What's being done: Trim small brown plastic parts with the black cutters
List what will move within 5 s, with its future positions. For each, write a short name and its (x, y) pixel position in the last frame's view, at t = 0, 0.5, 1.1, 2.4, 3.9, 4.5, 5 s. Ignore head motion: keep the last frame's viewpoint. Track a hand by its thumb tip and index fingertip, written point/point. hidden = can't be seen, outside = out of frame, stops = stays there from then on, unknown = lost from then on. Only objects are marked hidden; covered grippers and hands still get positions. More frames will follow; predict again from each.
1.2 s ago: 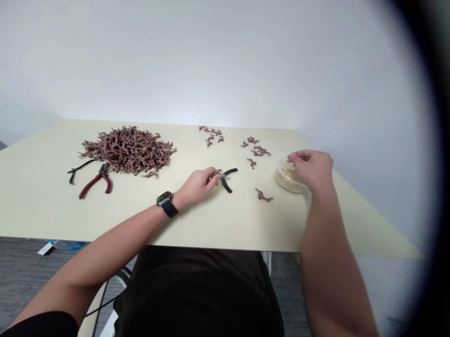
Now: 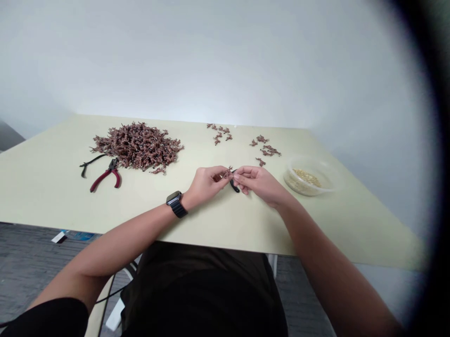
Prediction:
small brown plastic part: (230, 171) (229, 170) (230, 171) (232, 170) (232, 170) (231, 168) (223, 164)
left hand: (233, 177)/(232, 179) (235, 173)/(235, 177) (236, 177)/(235, 182) (234, 179)/(240, 175) (237, 177)/(244, 177) (234, 176)/(237, 167) (227, 169)/(229, 170)
right hand: (233, 176)/(234, 181) (237, 172)/(237, 174) (234, 174)/(233, 177) (235, 173)/(236, 176) (234, 171)/(236, 175) (236, 168)/(236, 168) (278, 154)/(276, 153)

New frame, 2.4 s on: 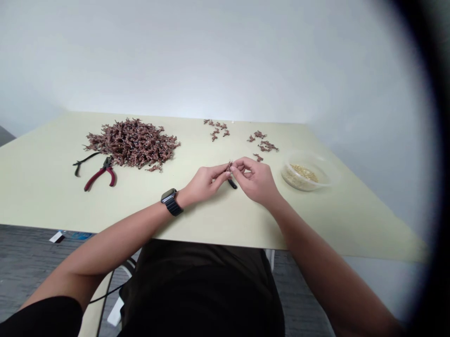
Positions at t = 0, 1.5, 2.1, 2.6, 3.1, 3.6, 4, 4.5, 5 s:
small brown plastic part: (229, 167) (229, 166) (228, 164) (220, 160) (221, 161) (219, 162) (221, 167) (221, 169) (222, 163)
left hand: (231, 175)/(237, 171) (234, 174)/(242, 174) (231, 173)/(234, 163) (224, 166)/(227, 166) (225, 168)/(227, 170) (222, 164)/(220, 171) (233, 176)/(216, 174) (230, 174)/(214, 177) (223, 162)/(225, 172)
right hand: (233, 169)/(233, 172) (232, 168)/(233, 171) (234, 164)/(234, 165) (276, 149)/(274, 149) (296, 169)/(295, 169) (257, 157)/(256, 159) (232, 176)/(235, 182) (231, 175)/(232, 179) (236, 166)/(236, 170)

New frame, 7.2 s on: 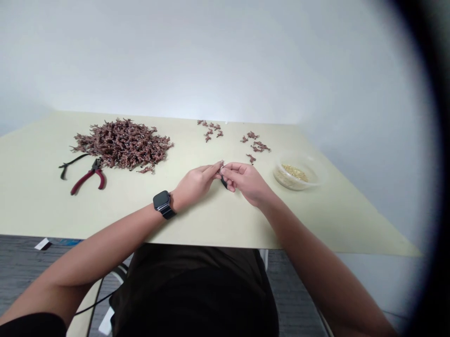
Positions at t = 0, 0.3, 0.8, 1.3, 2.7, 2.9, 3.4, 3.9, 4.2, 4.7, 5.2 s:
left hand: (214, 176)/(224, 164) (222, 174)/(226, 175) (223, 174)/(226, 176) (223, 177)/(226, 174) (226, 177)/(228, 176) (226, 177)/(231, 177) (226, 178)/(228, 174) (227, 177)/(231, 178) (226, 179)/(228, 174) stops

